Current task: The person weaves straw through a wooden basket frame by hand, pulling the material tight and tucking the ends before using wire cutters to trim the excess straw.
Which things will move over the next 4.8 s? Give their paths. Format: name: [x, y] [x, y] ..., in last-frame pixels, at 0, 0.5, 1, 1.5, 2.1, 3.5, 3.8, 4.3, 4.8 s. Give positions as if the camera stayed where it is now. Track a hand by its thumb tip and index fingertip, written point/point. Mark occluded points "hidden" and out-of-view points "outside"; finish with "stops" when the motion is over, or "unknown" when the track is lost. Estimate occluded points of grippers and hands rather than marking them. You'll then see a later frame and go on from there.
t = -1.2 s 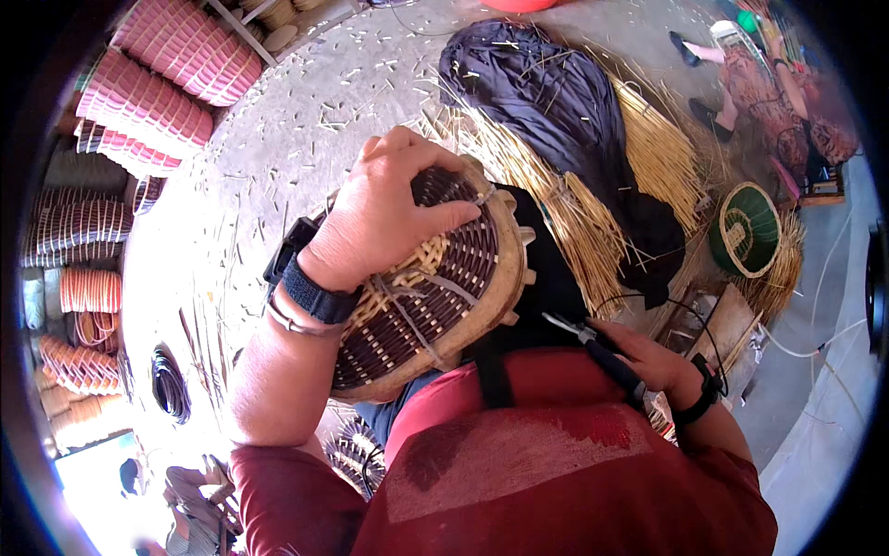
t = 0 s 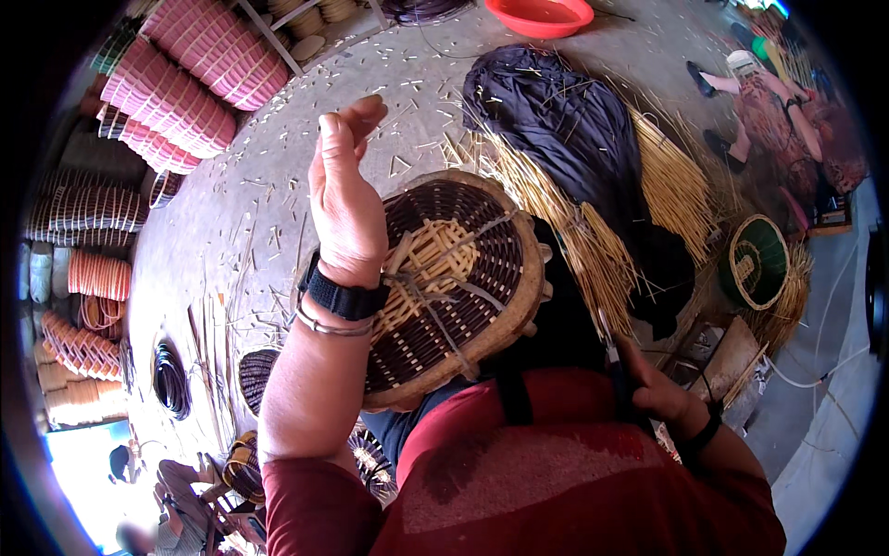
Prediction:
oval woven basket base on wooden frame: [433, 285] [427, 289] [427, 292] [431, 294] [429, 302] [425, 286] [430, 284] [430, 291] [413, 301]
blue-handled cutters: [613, 356] [616, 289] [583, 240] [575, 249] [576, 272] [579, 267] [586, 239] [571, 207] [555, 232]
left hand: [343, 132]/[397, 116] [480, 203]/[489, 185] [486, 215]/[494, 196] [489, 217]/[496, 199] [499, 235]/[515, 216] [312, 247]/[335, 248] [322, 276]/[349, 268] [323, 322]/[336, 291] [326, 362]/[316, 300]
right hand: [639, 412]/[611, 340] [621, 354]/[623, 273] [618, 304]/[613, 225] [612, 306]/[599, 228] [602, 333]/[588, 253] [595, 302]/[579, 216] [596, 257]/[579, 187] [583, 228]/[568, 172] [568, 257]/[554, 194]

